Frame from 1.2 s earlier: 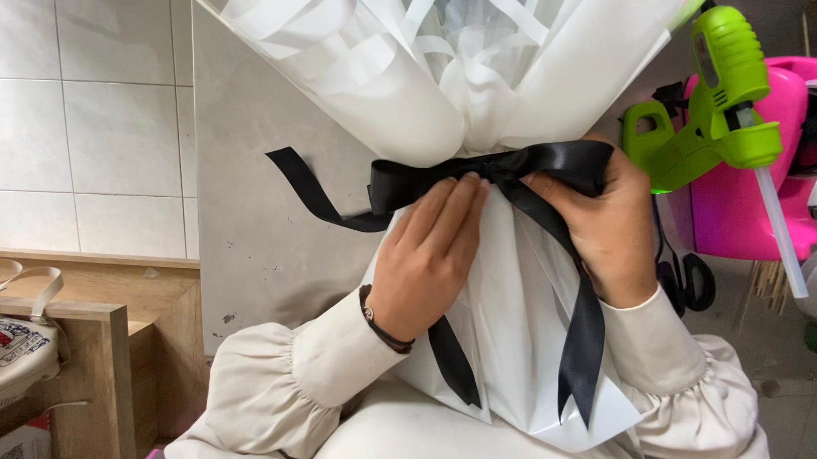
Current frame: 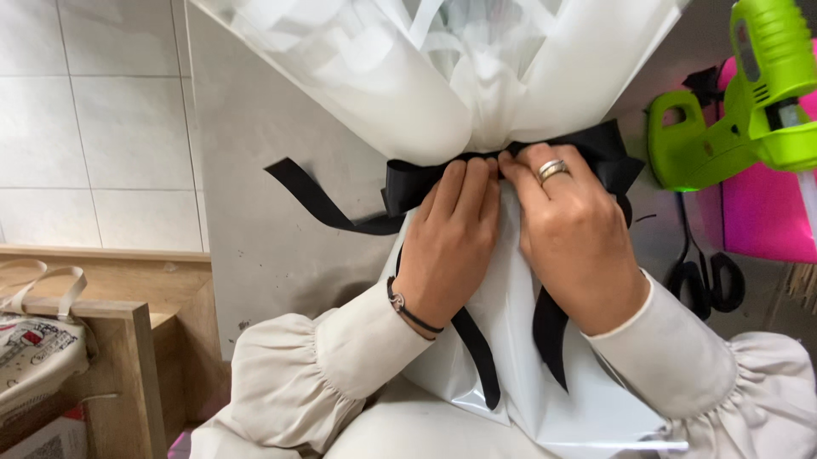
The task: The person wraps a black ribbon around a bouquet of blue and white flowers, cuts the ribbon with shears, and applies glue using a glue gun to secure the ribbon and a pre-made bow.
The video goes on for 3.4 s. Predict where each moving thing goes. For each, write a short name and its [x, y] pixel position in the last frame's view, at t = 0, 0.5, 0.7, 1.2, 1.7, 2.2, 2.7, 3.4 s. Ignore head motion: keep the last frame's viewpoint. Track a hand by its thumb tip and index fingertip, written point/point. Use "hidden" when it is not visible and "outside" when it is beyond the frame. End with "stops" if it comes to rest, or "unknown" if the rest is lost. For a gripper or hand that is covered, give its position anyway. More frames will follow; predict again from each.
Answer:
black satin ribbon bow: [498, 162] [496, 163] [496, 157] [496, 165] [508, 168] [500, 162] [509, 164] [512, 173]
left hand: [483, 181]/[487, 179] [480, 195]/[490, 170] [478, 198]/[490, 164] [479, 195]/[488, 164] [484, 200]/[502, 163] [487, 195]/[496, 160] [485, 197]/[499, 159] [507, 212]/[501, 178]
right hand: [524, 169]/[509, 162] [520, 191]/[502, 159] [522, 178]/[505, 153] [523, 185]/[503, 159] [560, 204]/[519, 170] [559, 186]/[514, 166] [562, 195]/[561, 182] [543, 201]/[516, 175]

